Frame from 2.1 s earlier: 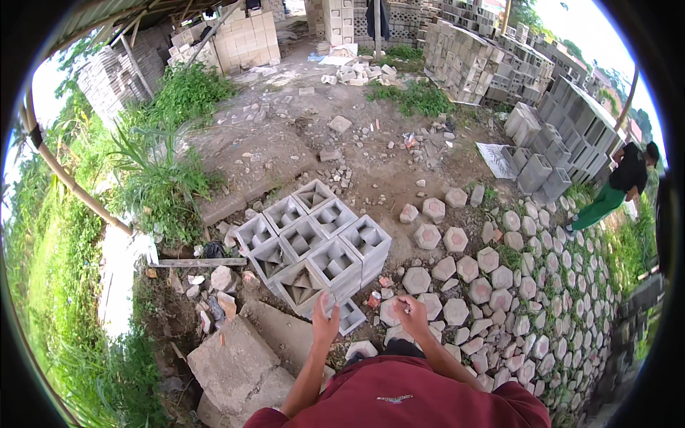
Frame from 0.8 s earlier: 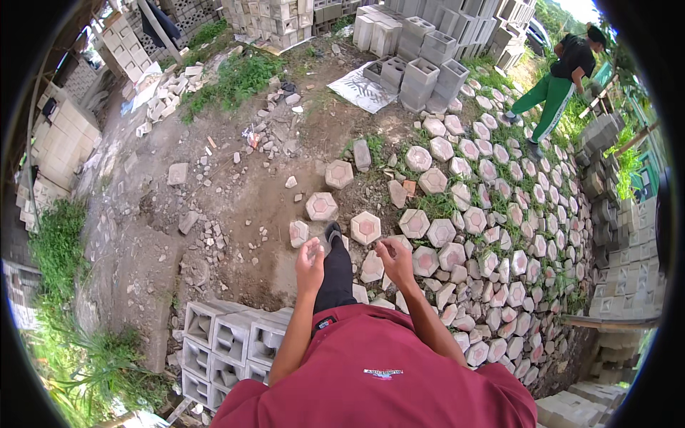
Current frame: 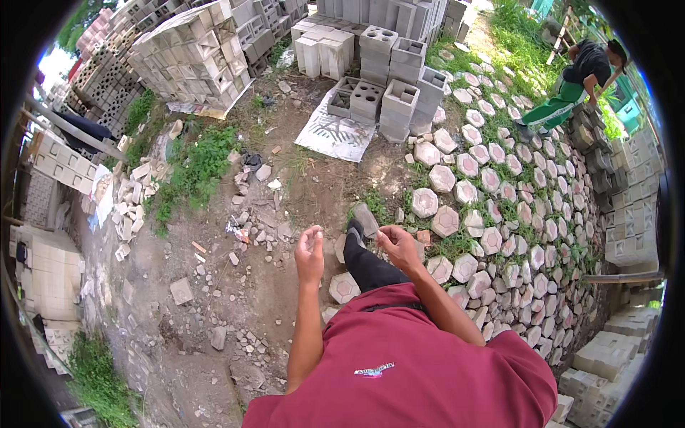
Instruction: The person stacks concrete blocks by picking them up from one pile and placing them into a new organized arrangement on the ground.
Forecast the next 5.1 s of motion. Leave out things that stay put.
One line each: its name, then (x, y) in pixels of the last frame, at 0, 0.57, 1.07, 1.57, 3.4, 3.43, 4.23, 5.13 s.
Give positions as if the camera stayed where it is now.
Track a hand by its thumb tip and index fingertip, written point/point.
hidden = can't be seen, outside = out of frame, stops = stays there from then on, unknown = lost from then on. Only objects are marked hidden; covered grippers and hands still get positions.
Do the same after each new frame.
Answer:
light grey square concrete breeze block: (401, 100) (401, 100) (401, 100) (401, 100) (398, 60) (397, 56) (351, 55) (308, 177)
left hand: (319, 234)/(319, 228) (296, 116)/(298, 116) (331, 57)/(334, 59) (364, 62)/(367, 66) (371, 57)/(381, 66) (370, 53)/(380, 62) (332, 71)/(336, 71) (348, 201)/(325, 200)
right hand: (380, 233)/(378, 233) (345, 101)/(346, 104) (370, 72)/(370, 75) (409, 75)/(409, 79) (419, 54)/(417, 62) (416, 50)/(415, 57) (348, 31)/(339, 41) (260, 171)/(269, 188)

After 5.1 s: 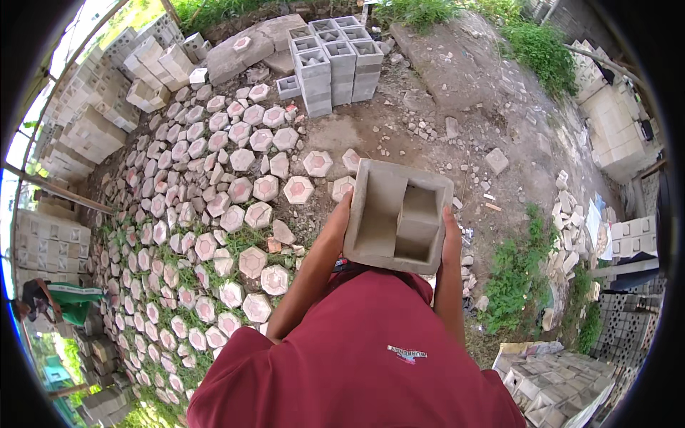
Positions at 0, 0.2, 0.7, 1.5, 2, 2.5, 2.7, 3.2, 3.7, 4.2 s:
light grey square concrete breeze block: (398, 216) (397, 190) (334, 153) (231, 71) (211, 49) (219, 25) (227, 18) (239, 16) (247, 28) (265, 59)
left hand: (353, 188)/(376, 196) (345, 175)/(367, 177) (286, 165)/(305, 161) (205, 85)/(219, 84) (191, 63)/(201, 61) (204, 32)/(213, 33) (217, 21)/(224, 23) (236, 16)/(240, 22) (248, 26)/(248, 35) (265, 57)/(265, 62)
right hand: (447, 212)/(434, 206) (440, 172)/(426, 170) (364, 125)/(355, 128) (254, 52)/(258, 56) (227, 36)/(228, 40) (235, 17)/(239, 21) (243, 12)/(246, 16) (252, 13)/(256, 18) (251, 29)/(260, 38) (268, 63)/(274, 70)

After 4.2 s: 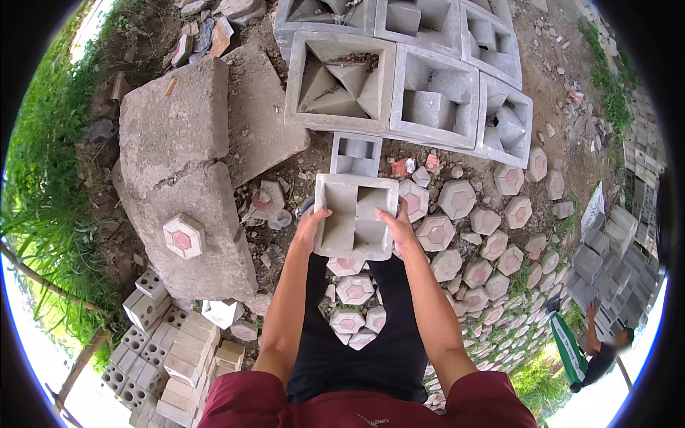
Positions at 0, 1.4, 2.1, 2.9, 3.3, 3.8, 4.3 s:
light grey square concrete breeze block: (354, 216) (357, 152) stops
left hand: (329, 212)/(331, 208) (323, 133)/(334, 134) (327, 138)/(339, 142) (363, 200)/(364, 191) (510, 315)/(504, 286) (574, 326)/(569, 313) (618, 293)/(611, 292)
right hand: (379, 211)/(392, 196) (391, 138)/(383, 140) (391, 140)/(379, 140) (444, 225)/(460, 213) (525, 332)/(531, 313) (558, 351)/(560, 343) (579, 333)/(576, 330)

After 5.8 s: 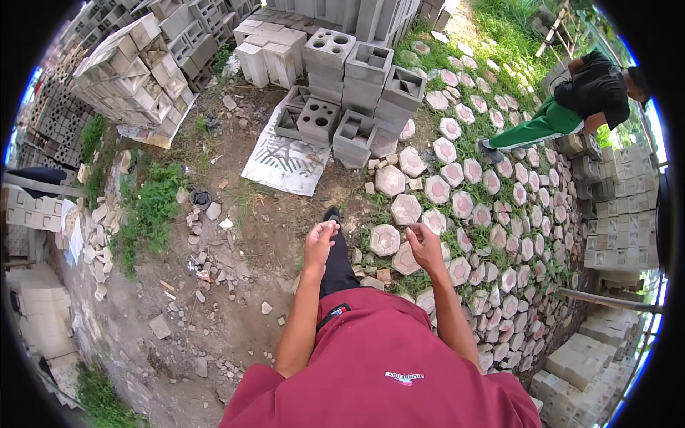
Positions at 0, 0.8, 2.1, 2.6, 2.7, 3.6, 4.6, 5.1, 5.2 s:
darker grey square concrete breeze block: (354, 135) (354, 135) (368, 136) (388, 112) (394, 120) (475, 336) outside outside outside
left hand: (331, 225)/(336, 224) (335, 134)/(338, 140) (346, 158)/(353, 154) (376, 167)/(371, 153) (385, 180)/(379, 161) (502, 355)/(485, 348) (511, 413)/(500, 419) outside outside
right hand: (409, 231)/(412, 227) (385, 107)/(387, 107) (374, 108)/(373, 120) (378, 67)/(369, 83) (381, 74)/(372, 91) (435, 337)/(428, 335) outside outside outside

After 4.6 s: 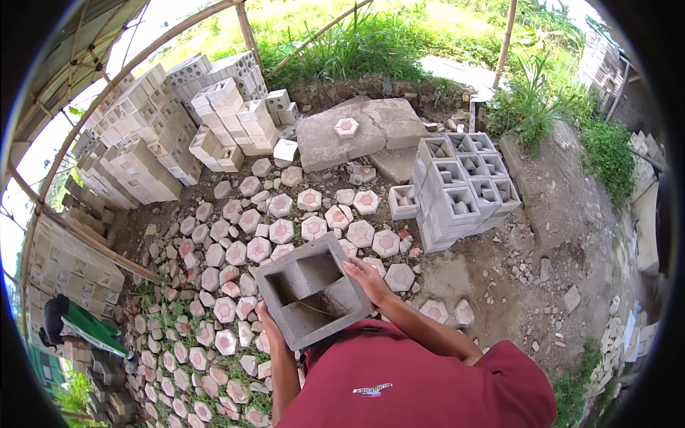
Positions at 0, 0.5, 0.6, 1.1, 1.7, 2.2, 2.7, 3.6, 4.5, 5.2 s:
darker grey square concrete breeze block: (314, 290) (361, 169) (363, 151) (386, 120) (395, 118) (400, 125) (385, 156) (397, 201) (399, 205) (402, 206)
left hand: (265, 303)/(281, 292) (316, 158)/(334, 161) (320, 142)/(335, 148) (358, 98)/(372, 110) (388, 89)/(392, 106) (401, 100)/(400, 115) (390, 137)/(388, 143) (399, 186)/(396, 189) (403, 189)/(401, 191) (406, 170)/(408, 172)
right hand: (352, 265)/(346, 261) (399, 154)/(395, 157) (399, 136)/(393, 141) (414, 116)/(412, 122) (408, 115)/(411, 126) (406, 117)/(414, 132) (390, 152)/(403, 166) (405, 202)/(410, 207) (408, 206)/(412, 211) (413, 182)/(419, 193)

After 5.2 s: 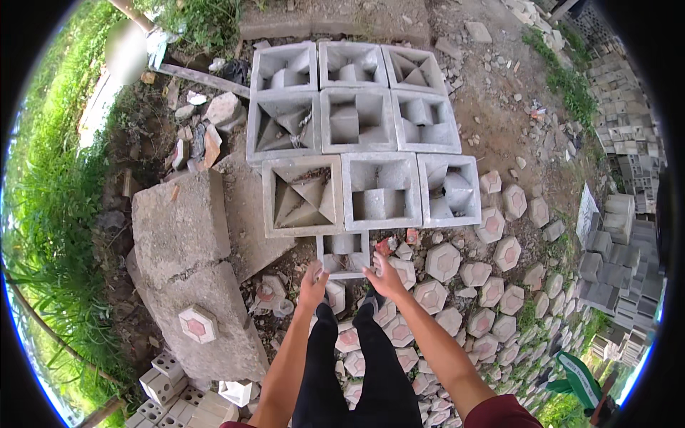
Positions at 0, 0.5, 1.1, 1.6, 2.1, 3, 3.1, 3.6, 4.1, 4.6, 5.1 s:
left hand: (325, 272)/(320, 263) (325, 323)/(329, 302) (423, 368)/(424, 350) (547, 360)/(544, 351) (561, 326)/(556, 323) (615, 242)/(611, 242) (615, 241)/(610, 242) (641, 224)/(637, 224) (639, 220)/(636, 221) (647, 214)/(644, 216) (640, 239)/(637, 240)
right hand: (363, 270)/(376, 253) (426, 348)/(436, 325) (481, 403)/(488, 387) (540, 399)/(543, 388) (549, 369)/(547, 362) (613, 286)/(611, 283) (615, 278)/(613, 276) (637, 262)/(634, 261) (635, 252)/(632, 252) (643, 258)/(641, 257) (636, 273)/(635, 272)

